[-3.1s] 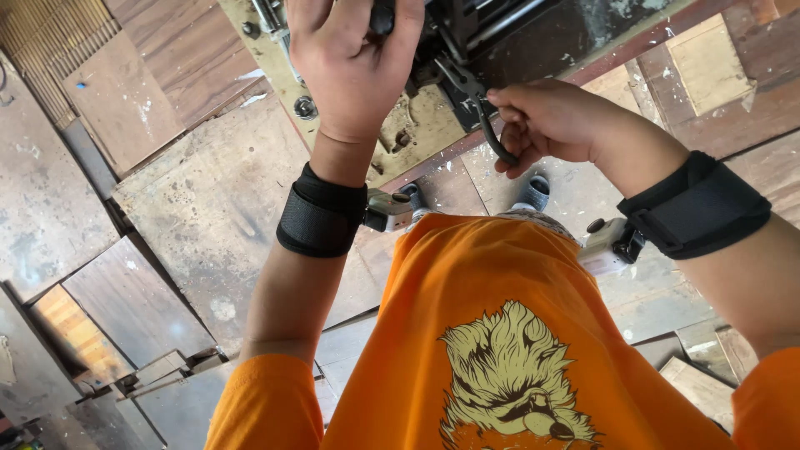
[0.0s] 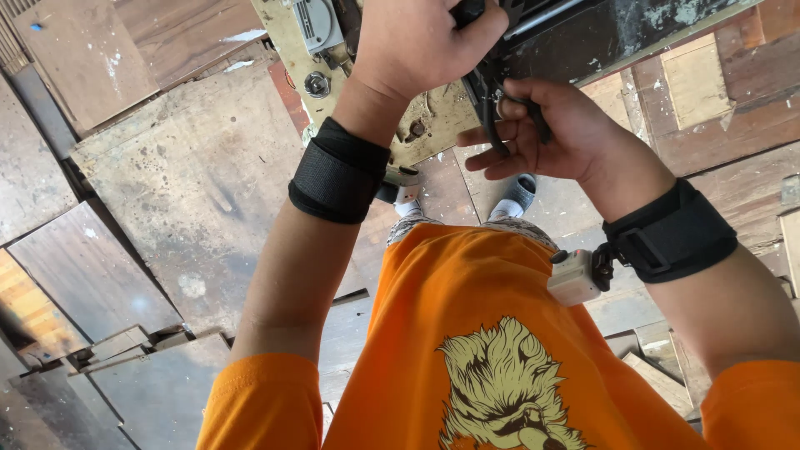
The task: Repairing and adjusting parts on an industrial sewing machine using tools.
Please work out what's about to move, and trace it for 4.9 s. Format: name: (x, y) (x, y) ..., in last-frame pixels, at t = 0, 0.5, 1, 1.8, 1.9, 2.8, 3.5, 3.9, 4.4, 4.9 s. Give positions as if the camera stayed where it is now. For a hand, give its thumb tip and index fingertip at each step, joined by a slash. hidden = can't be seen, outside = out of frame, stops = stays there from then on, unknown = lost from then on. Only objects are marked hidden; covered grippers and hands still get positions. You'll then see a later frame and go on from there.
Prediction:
black-handled needle-nose pliers: (492, 87) (491, 85) (499, 111) (528, 70) (524, 68) (516, 65) (518, 70) stops
black-handled screwdriver: hidden hidden hidden (471, 33) (473, 33) (462, 16) (460, 14) (460, 17) (457, 16) (458, 27)
right hand: (514, 78)/(524, 118) (510, 77)/(523, 106) (510, 112)/(511, 135) (543, 84)/(551, 69) (540, 83)/(549, 66) (532, 81)/(540, 64) (532, 86)/(543, 76) (531, 90)/(539, 75) stops

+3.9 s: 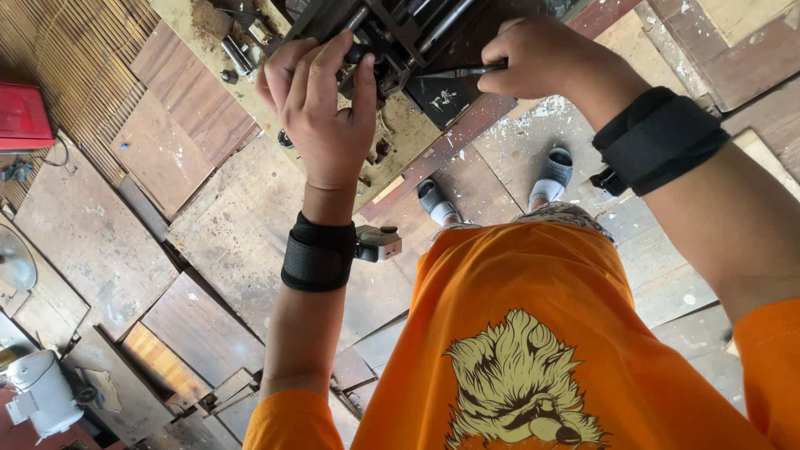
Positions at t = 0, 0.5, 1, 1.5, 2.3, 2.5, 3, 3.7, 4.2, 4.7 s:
black-handled needle-nose pliers: (470, 71) (469, 71) (472, 71) (501, 68) (504, 81) (487, 61) (470, 55) (460, 44) (477, 41) (482, 23)
black-handled screwdriver: (355, 54) (353, 54) (357, 62) (381, 51) (420, 33) (401, 21) hidden hidden (338, 0) (367, 66)
left hand: (367, 54)/(349, 34) (366, 56)/(348, 36) (375, 48)/(355, 21) (395, 62)/(398, 28) (441, 35)/(428, 5) (446, 17)/(400, 4) outside outside outside/(334, 4) (393, 34)/(359, 62)
right hand: (488, 81)/(496, 64) (488, 83)/(496, 66) (490, 83)/(496, 61) (514, 84)/(524, 67) (520, 91)/(538, 98) (510, 60)/(532, 80) (481, 33)/(509, 56) (469, 17)/(493, 39) (493, 21)/(522, 43) outside/(524, 17)

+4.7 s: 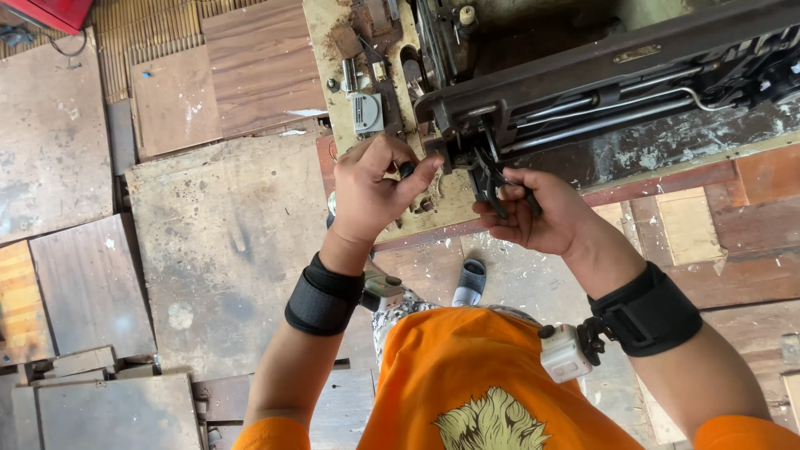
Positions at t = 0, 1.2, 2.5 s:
black-handled needle-nose pliers: (494, 179) (498, 163) (505, 166)
black-handled screwdriver: (406, 170) (364, 189) (346, 192)
left hand: (438, 161)/(402, 165) (392, 179)/(360, 188) (369, 178)/(341, 191)
right hand: (512, 169)/(524, 193) (526, 153)/(530, 176) (518, 172)/(532, 203)

